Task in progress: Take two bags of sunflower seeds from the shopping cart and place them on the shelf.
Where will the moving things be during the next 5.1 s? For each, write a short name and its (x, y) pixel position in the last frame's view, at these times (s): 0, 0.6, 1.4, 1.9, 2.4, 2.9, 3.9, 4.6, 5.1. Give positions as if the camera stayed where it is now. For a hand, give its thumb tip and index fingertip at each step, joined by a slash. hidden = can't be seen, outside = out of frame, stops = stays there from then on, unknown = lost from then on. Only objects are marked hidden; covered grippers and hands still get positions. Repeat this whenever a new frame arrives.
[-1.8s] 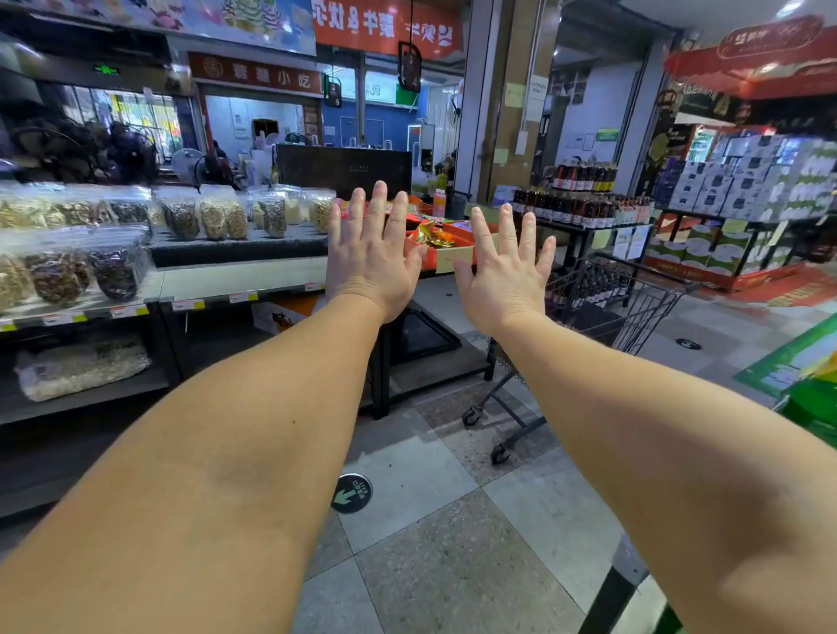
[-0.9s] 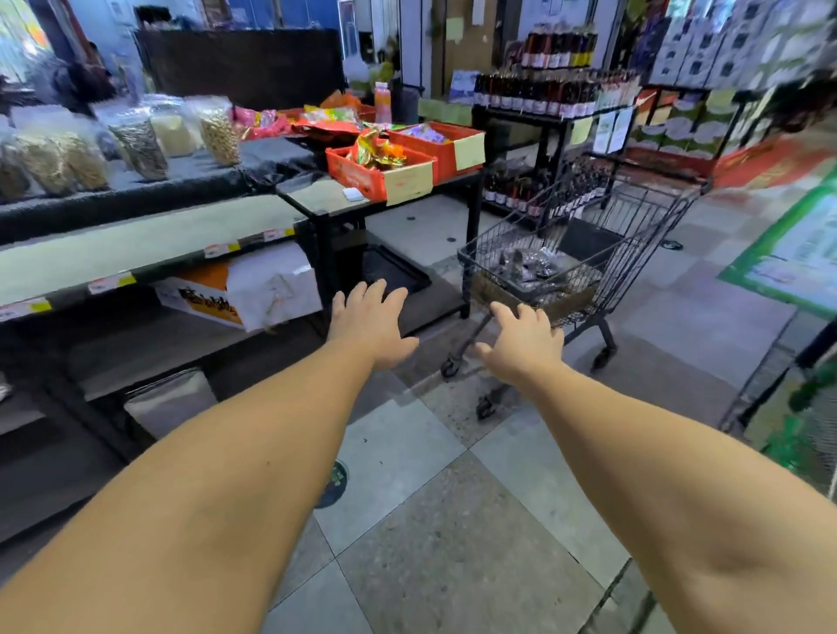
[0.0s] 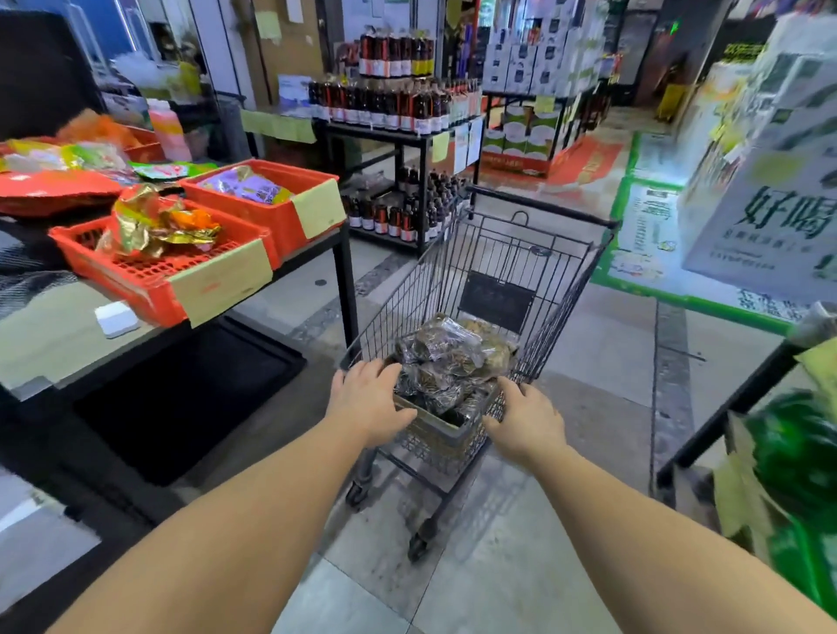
clear bag of brown sunflower seeds: hidden (448, 323) (442, 334) (439, 336) (423, 303) (247, 274) hidden hidden hidden
clear bag of brown sunflower seeds: hidden (472, 330) (469, 348) (470, 355) (463, 308) (306, 261) outside outside hidden
left hand: (416, 403)/(398, 358) (428, 337)/(410, 322) (443, 339)/(420, 341) (444, 336)/(426, 353) (422, 311)/(405, 322) (262, 305)/(250, 304) outside unknown
right hand: (483, 413)/(501, 375) (474, 335)/(485, 319) (453, 340)/(477, 362) (454, 357)/(478, 372) (450, 326)/(469, 326) (304, 290)/(322, 283) outside outside outside

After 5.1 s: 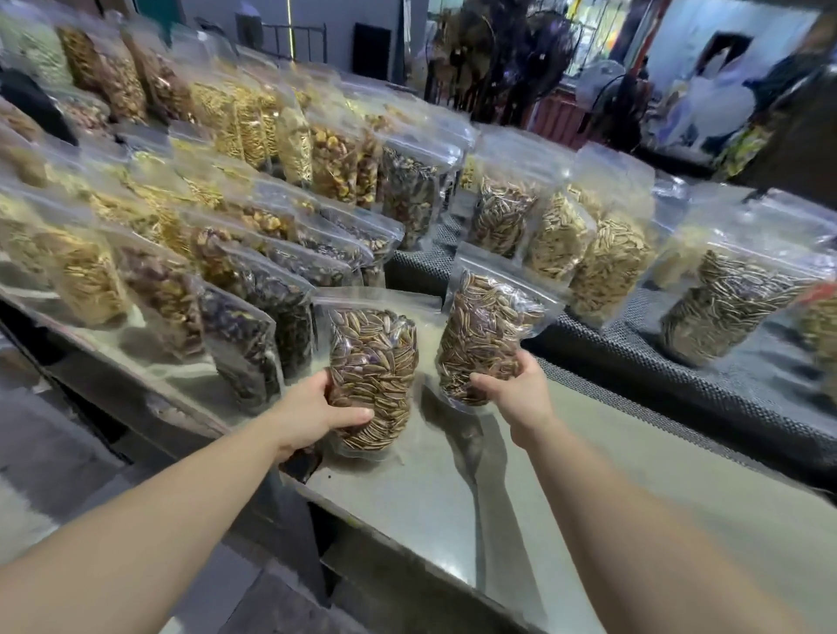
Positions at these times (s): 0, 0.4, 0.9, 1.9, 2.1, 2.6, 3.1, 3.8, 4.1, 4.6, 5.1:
clear bag of brown sunflower seeds: (373, 374) (370, 365) (366, 344) (379, 347) (408, 338) (427, 318) (426, 322) (425, 329) stops
clear bag of brown sunflower seeds: (488, 331) (478, 301) (458, 292) (461, 280) stops
left hand: (372, 421)/(359, 388) (371, 408)/(361, 379) (373, 387)/(359, 360) (381, 391)/(370, 362) (405, 383)/(394, 356) (411, 371)/(404, 338) (396, 392)/(373, 361) (525, 503)/(501, 449) outside unknown
right hand: (469, 381)/(497, 347) (454, 349)/(483, 326) (447, 334)/(463, 309) (469, 334)/(483, 324) (421, 397)/(430, 358) (425, 369)/(435, 345) (427, 375)/(439, 351) (568, 533)/(611, 486) outside unknown

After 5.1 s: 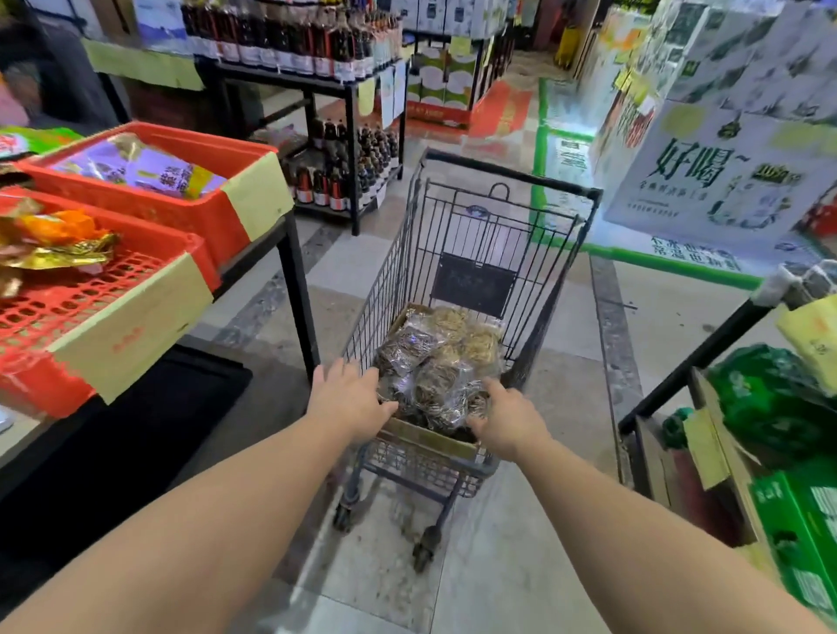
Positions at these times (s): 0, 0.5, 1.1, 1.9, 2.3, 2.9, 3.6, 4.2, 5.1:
clear bag of brown sunflower seeds: (404, 350) (404, 350) (409, 345) (407, 371) (416, 364) (357, 318) hidden hidden hidden
clear bag of brown sunflower seeds: (442, 386) (442, 386) (442, 386) (451, 379) (457, 373) (428, 300) hidden hidden hidden
left hand: (398, 395)/(373, 368) (417, 354)/(392, 336) (405, 342)/(383, 335) (414, 373)/(388, 382) (420, 348)/(393, 367) (368, 358)/(350, 338) unknown
right hand: (467, 416)/(484, 378) (475, 363)/(484, 347) (454, 370)/(468, 362) (436, 377)/(453, 391) (438, 373)/(454, 392) (432, 330)/(440, 324) unknown

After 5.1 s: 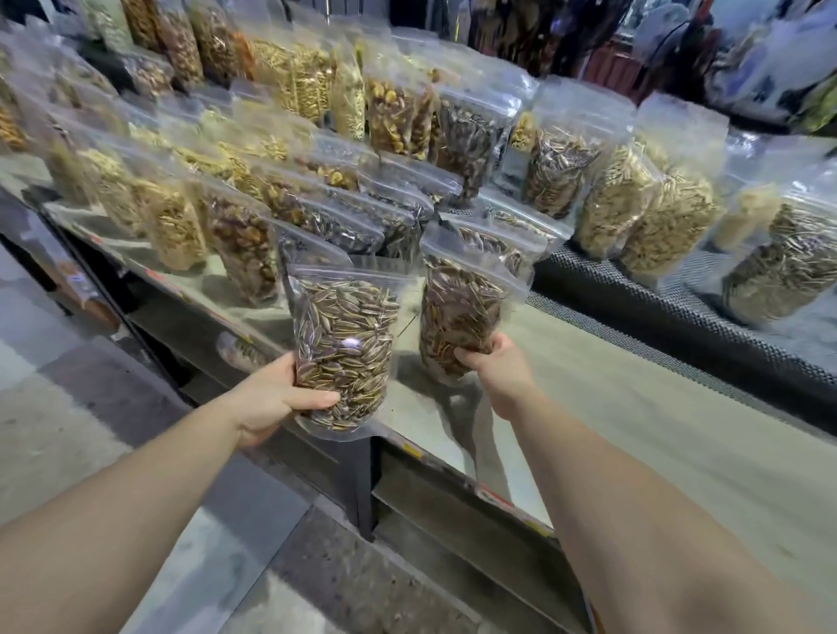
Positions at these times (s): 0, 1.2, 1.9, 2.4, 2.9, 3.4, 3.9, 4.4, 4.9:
clear bag of brown sunflower seeds: (345, 346) (392, 352) (426, 341) stops
left hand: (343, 408)/(340, 360) (378, 415)/(378, 366) (415, 393)/(403, 364) (424, 395)/(394, 349) (439, 452)/(413, 409) outside unknown
right hand: (459, 359)/(466, 334) (452, 409)/(457, 383) (419, 395)/(439, 371) (423, 401)/(459, 361) (500, 474)/(541, 427) unknown

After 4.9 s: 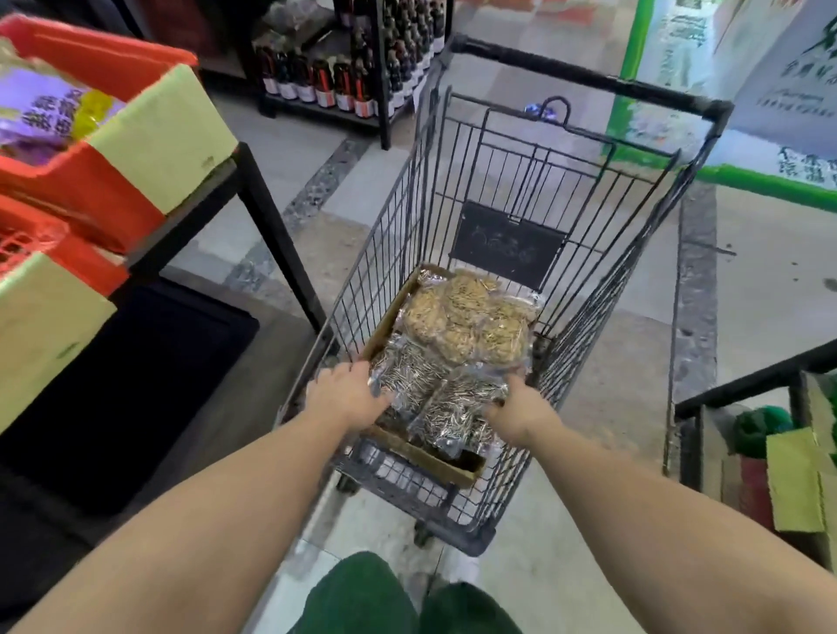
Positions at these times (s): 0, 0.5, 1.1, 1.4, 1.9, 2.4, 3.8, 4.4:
clear bag of gray striped sunflower seeds: (408, 374) (412, 384) (403, 397) (391, 370) (71, 450) hidden hidden hidden
clear bag of gray striped sunflower seeds: (460, 408) (460, 405) (461, 403) (459, 365) (180, 410) hidden hidden hidden
left hand: (396, 390)/(365, 364) (408, 371)/(378, 354) (408, 393)/(387, 400) (384, 388)/(359, 368) (35, 564)/(27, 519) unknown
right hand: (483, 403)/(504, 373) (455, 402)/(489, 407) (432, 402)/(466, 409) (431, 380)/(474, 372) (162, 492)/(226, 387) unknown

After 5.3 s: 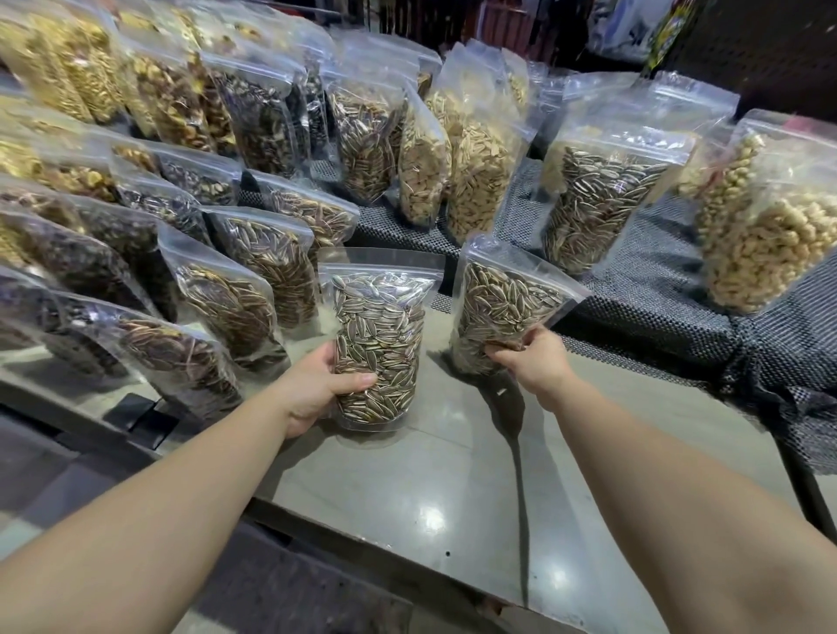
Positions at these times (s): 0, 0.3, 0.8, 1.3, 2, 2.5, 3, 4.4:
clear bag of gray striped sunflower seeds: (378, 342) (373, 342) (363, 341) (416, 336) (439, 329) (440, 327) (439, 319) (560, 349)
clear bag of gray striped sunflower seeds: (505, 309) (485, 295) (468, 282) (479, 265) (479, 265) (471, 255) (472, 249) (589, 275)
left hand: (378, 385)/(372, 354) (374, 385)/(370, 351) (361, 387)/(360, 350) (407, 385)/(403, 347) (418, 382)/(414, 344) (420, 375)/(412, 337) (421, 365)/(407, 329) (535, 397)/(507, 338)
right hand: (487, 354)/(503, 334) (469, 341)/(484, 320) (450, 328)/(468, 307) (454, 375)/(458, 352) (464, 378)/(463, 348) (481, 321)/(480, 316) (476, 313)/(475, 311) (598, 352)/(591, 346)

